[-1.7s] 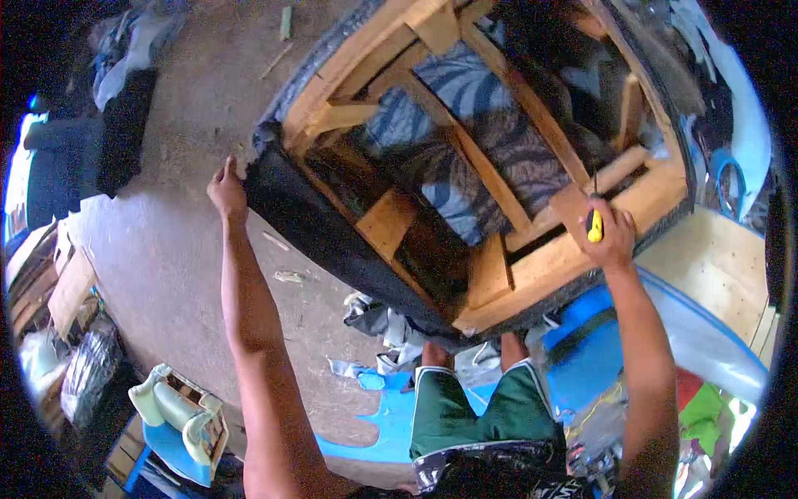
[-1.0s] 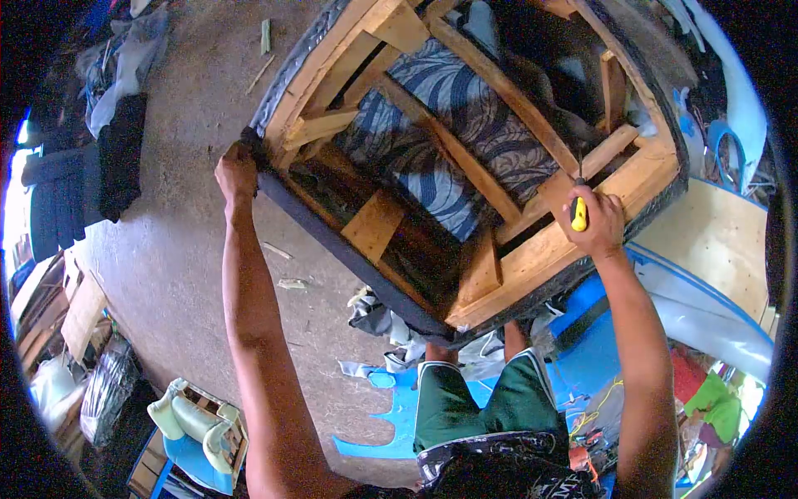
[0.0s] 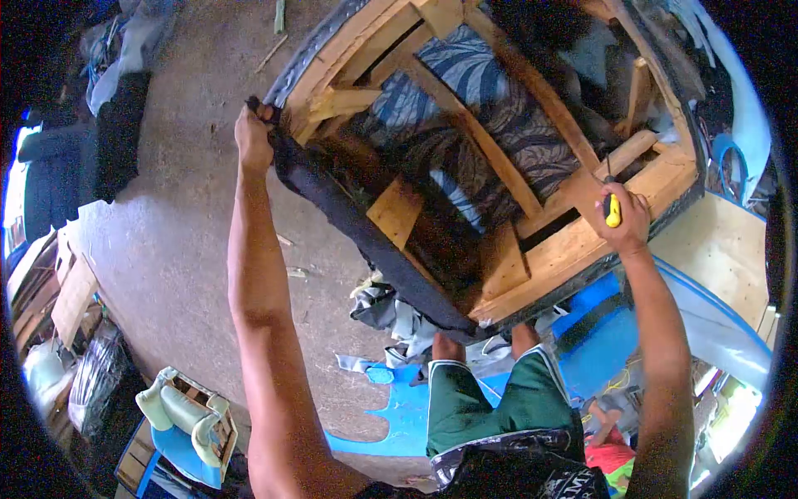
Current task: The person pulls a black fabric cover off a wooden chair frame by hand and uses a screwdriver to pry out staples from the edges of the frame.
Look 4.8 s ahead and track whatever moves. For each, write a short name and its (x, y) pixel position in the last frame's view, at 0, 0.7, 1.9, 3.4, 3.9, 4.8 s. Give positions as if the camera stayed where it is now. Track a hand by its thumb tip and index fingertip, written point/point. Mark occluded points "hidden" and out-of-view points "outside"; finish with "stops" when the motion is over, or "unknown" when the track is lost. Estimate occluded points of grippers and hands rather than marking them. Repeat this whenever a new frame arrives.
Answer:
black fabric cover: (353, 228) (366, 246) (356, 242) stops
left hand: (253, 109)/(262, 114) (272, 117)/(275, 125) (259, 130)/(252, 139) (259, 138)/(257, 159) (261, 139)/(258, 148) (260, 127)/(262, 146)

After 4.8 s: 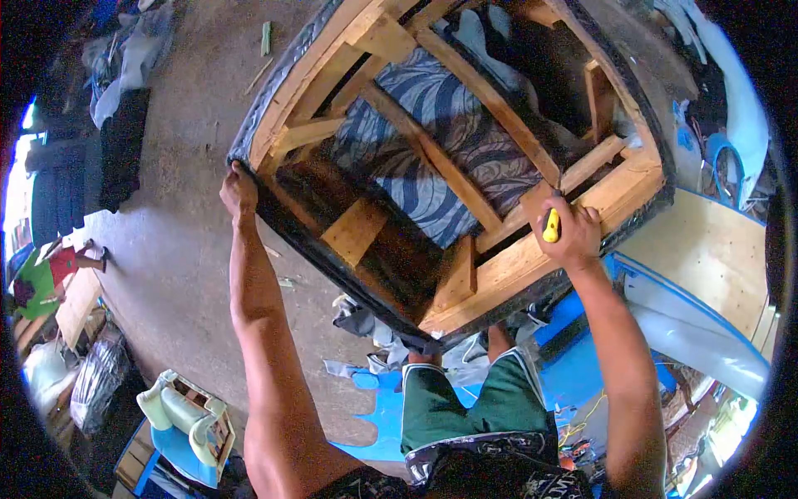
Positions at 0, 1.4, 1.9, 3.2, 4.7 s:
black fabric cover: (322, 259) (353, 271) (353, 272) (348, 261) (345, 253)
yellow and black screwdriver: (554, 212) (445, 212) (256, 175) (232, 183) (217, 158)
left hand: (235, 159)/(240, 174) (236, 179)/(239, 179) stops
right hand: (542, 217)/(549, 203) (446, 248)/(447, 204) (267, 170)/(264, 162) (242, 182)/(232, 171) (216, 164)/(218, 144)

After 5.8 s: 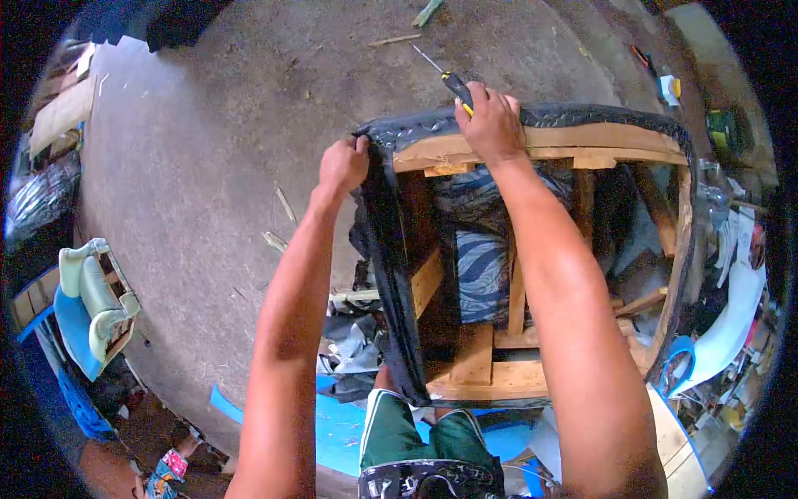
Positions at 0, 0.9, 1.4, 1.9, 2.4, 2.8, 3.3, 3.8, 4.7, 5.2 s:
black fabric cover: (388, 256) (382, 282) (375, 288) (369, 283) (386, 342) (393, 356) (382, 369) (391, 415) (398, 417) (421, 409)
yellow and black screwdriver: (451, 81) (450, 86) (451, 82) (456, 83) (424, 326) (402, 300) (385, 298) (465, 454) (534, 444) (547, 442)
wooden chair frame: (524, 256) (520, 263) (515, 254) (513, 254) (516, 286) (516, 286) (531, 262) (531, 250) stops
left hand: (364, 136)/(356, 150) (341, 204)/(352, 215) (332, 320)/(343, 322) (393, 288)/(383, 291) (388, 285)/(383, 289) (385, 287)/(386, 289) (374, 437)/(376, 435) (385, 425)/(363, 402) (410, 393)/(400, 392) (412, 396)/(400, 398)
right hand: (458, 101)/(470, 87) (458, 104)/(469, 86) (457, 103)/(469, 85) (458, 100)/(471, 83) (426, 338)/(439, 321) (412, 319)/(409, 296) (392, 321)/(401, 309) (467, 466)/(471, 448) (529, 453)/(540, 439) (546, 450)/(551, 437)

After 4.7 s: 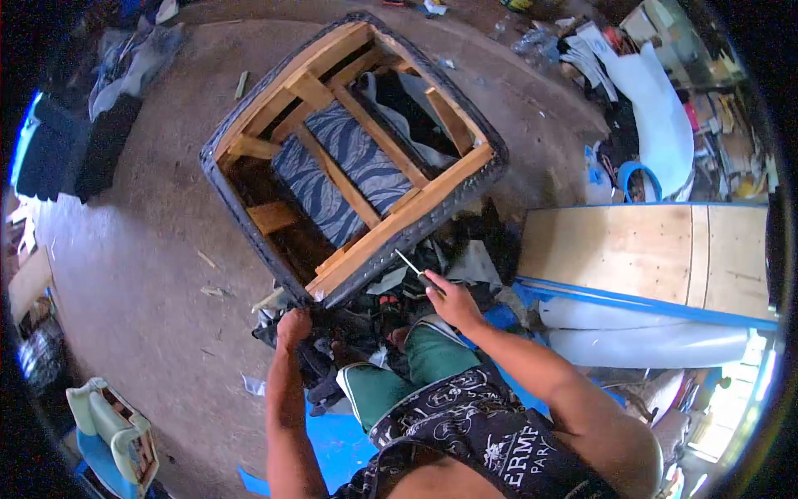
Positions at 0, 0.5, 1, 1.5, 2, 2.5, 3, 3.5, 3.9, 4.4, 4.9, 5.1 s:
black fabric cover: (322, 349) (340, 334) (352, 333) (268, 379) hidden hidden hidden hidden hidden hidden hidden hidden
yellow and black screwdriver: (424, 277) (432, 264) (432, 262) (448, 307) (421, 290) (437, 327) (298, 311) (257, 300) (232, 299) (166, 204) (202, 285) (186, 285)
left hand: (306, 310)/(306, 320) (312, 315)/(309, 326) (411, 339)/(407, 342) (270, 442)/(268, 447) (292, 448)/(292, 449) (255, 415)/(261, 415) (225, 407)/(232, 407) (220, 441)/(224, 437) (206, 439)/(207, 433) unknown
right hand: (428, 289)/(429, 270) (438, 271)/(436, 259) (439, 267)/(437, 255) (450, 313)/(455, 301) (428, 302)/(438, 293) (437, 336)/(447, 325) (307, 334)/(321, 315) (260, 318)/(277, 307) (231, 314)/(250, 305) (161, 216)/(175, 219) (187, 274)/(195, 282) (192, 333)/(198, 341)

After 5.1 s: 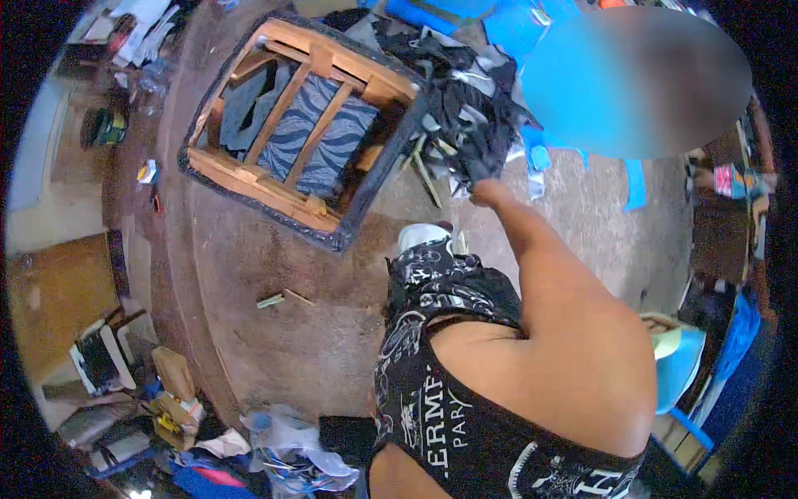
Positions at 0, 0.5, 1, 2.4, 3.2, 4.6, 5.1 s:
yellow and black screwdriver: (431, 216) (448, 262) (461, 247) (569, 250) (577, 222) (502, 236) (457, 150)
right hand: (472, 201)/(478, 199) (452, 269)/(462, 270) (454, 263)/(462, 266) (569, 250)/(566, 261) (576, 223)/(574, 232) (497, 240)/(502, 249) (456, 157)/(462, 168)

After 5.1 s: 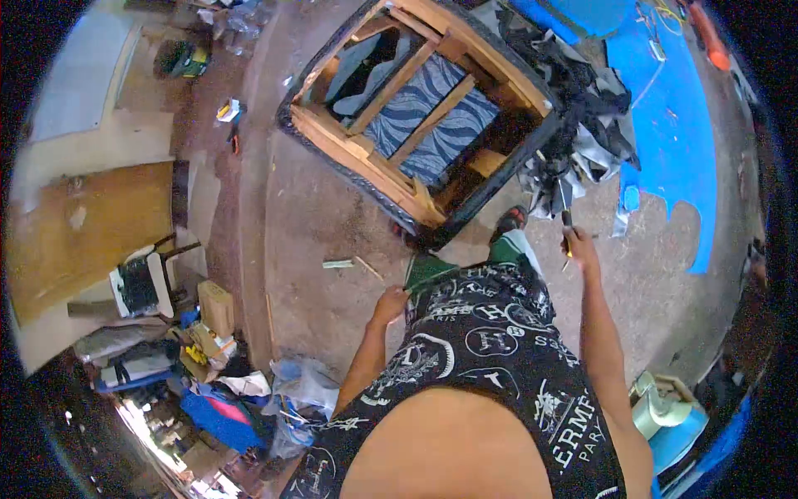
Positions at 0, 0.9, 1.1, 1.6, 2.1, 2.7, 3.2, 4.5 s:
yellow and black screwdriver: (566, 218) (503, 312) (499, 314) (484, 363) (440, 386) (454, 362) (499, 353) (472, 363)
wooden chair frame: (418, 112) (418, 112) (418, 112) (418, 112) (552, 157) (542, 148) (533, 146) (537, 142)
left hand: (406, 290)/(403, 285) (382, 239)/(379, 240) (386, 220)/(384, 214) (400, 118)/(387, 104) (434, 139)/(429, 140) (426, 151)/(417, 149) (420, 145)/(408, 145) (429, 144)/(411, 141)
right hand: (563, 227)/(565, 238) (496, 318)/(493, 326) (495, 318)/(489, 326) (477, 365)/(469, 365) (440, 381)/(425, 380) (446, 355)/(437, 356) (493, 351)/(483, 357) (463, 358)/(460, 363)

